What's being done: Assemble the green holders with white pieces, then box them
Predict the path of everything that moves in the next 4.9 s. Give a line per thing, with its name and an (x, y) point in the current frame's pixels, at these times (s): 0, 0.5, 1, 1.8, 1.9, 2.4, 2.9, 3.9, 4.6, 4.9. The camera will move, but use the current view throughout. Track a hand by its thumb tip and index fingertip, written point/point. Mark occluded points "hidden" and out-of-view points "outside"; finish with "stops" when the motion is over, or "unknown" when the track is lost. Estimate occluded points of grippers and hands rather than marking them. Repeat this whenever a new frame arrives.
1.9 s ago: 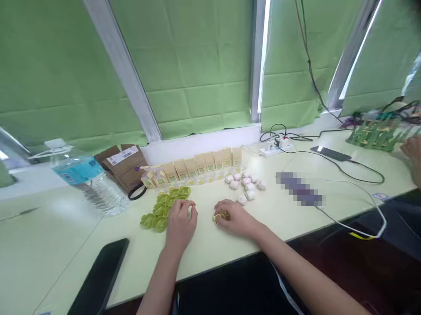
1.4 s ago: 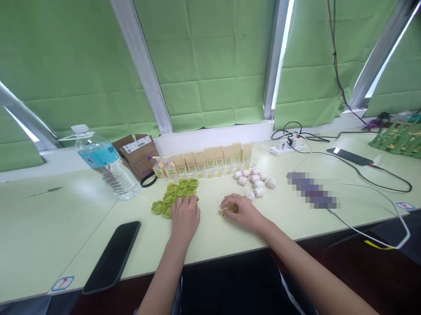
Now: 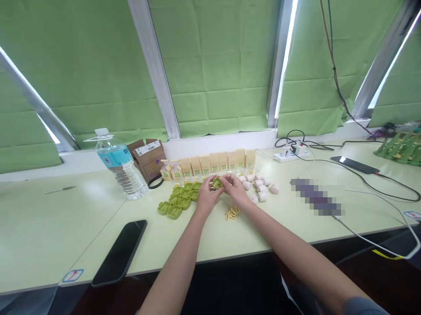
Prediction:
left hand: (224, 187)/(218, 177) (222, 190)/(220, 178) (223, 190)/(221, 181) (223, 191)/(222, 181) (223, 191)/(222, 181) (223, 191)/(222, 181) (222, 192)/(224, 181) (225, 193)/(226, 182) (227, 190)/(225, 179) (222, 188)/(219, 176)
right hand: (221, 179)/(222, 181) (221, 181)/(222, 182) (220, 184)/(226, 186) (222, 183)/(223, 181) (222, 185)/(221, 181) (224, 186)/(221, 182) (224, 188)/(221, 185) (226, 188)/(223, 187) (224, 186)/(222, 185) (226, 180)/(225, 174)

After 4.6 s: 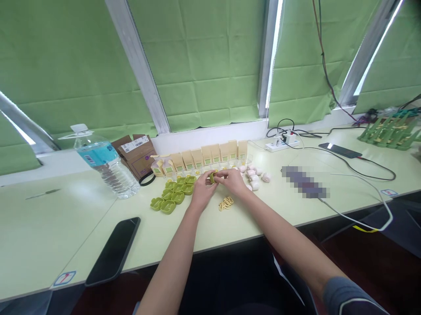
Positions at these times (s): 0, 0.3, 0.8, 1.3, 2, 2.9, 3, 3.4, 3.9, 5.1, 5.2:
right hand: (215, 178)/(213, 178) (217, 172)/(216, 166) (215, 174)/(213, 176) (216, 175)/(216, 176) (215, 176)/(218, 177) (218, 177)/(218, 178) (218, 177)/(218, 178) (225, 166)/(222, 163) (232, 172)/(233, 168) (216, 174)/(215, 162) (216, 177)/(216, 168)

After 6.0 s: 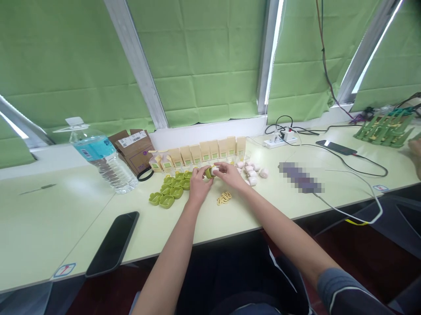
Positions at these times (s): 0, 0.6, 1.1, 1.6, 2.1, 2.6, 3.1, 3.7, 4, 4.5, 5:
right hand: (214, 172)/(213, 164) (212, 172)/(212, 166) (212, 173)/(214, 167) (212, 174)/(212, 168) (213, 175)/(209, 169) (211, 177)/(209, 170) (211, 178)/(209, 174) (213, 179)/(211, 178) (212, 180)/(210, 176) (213, 179)/(214, 179) (212, 179)/(211, 175)

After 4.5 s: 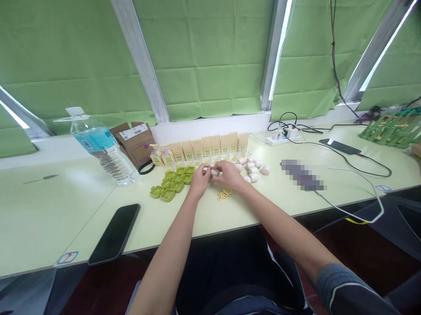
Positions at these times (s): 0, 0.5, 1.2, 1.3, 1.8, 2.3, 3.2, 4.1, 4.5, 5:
right hand: (214, 175)/(215, 174) (213, 174)/(212, 170) (212, 173)/(209, 167) (212, 173)/(209, 167) (212, 172)/(210, 167) (214, 169)/(214, 163) (215, 170)/(215, 166) (213, 174)/(211, 171) stops

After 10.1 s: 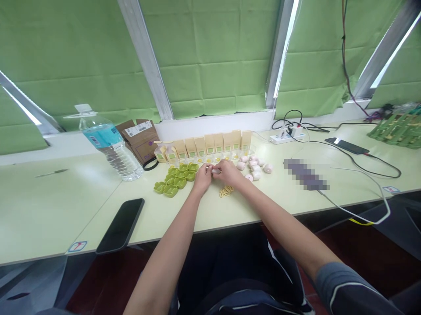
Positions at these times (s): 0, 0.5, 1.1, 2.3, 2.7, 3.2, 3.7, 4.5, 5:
green plastic holder: (214, 173) (216, 169) (214, 166) (215, 161) (215, 162) (214, 163) (213, 169) (212, 173) (212, 173)
white rounded piece: (216, 171) (218, 165) (217, 163) (219, 160) (218, 162) (218, 164) (216, 166) stops
left hand: (212, 167)/(215, 168) (215, 166)/(216, 163) (217, 166)/(215, 160) (216, 165)/(212, 157) (216, 165)/(213, 157) (218, 167)/(213, 161) (215, 163)/(216, 164) stops
right hand: (214, 173)/(215, 174) (217, 167)/(216, 163) (218, 164)/(216, 158) (218, 160)/(219, 157) (216, 163)/(217, 159) (216, 167)/(217, 161) (214, 169)/(210, 165) stops

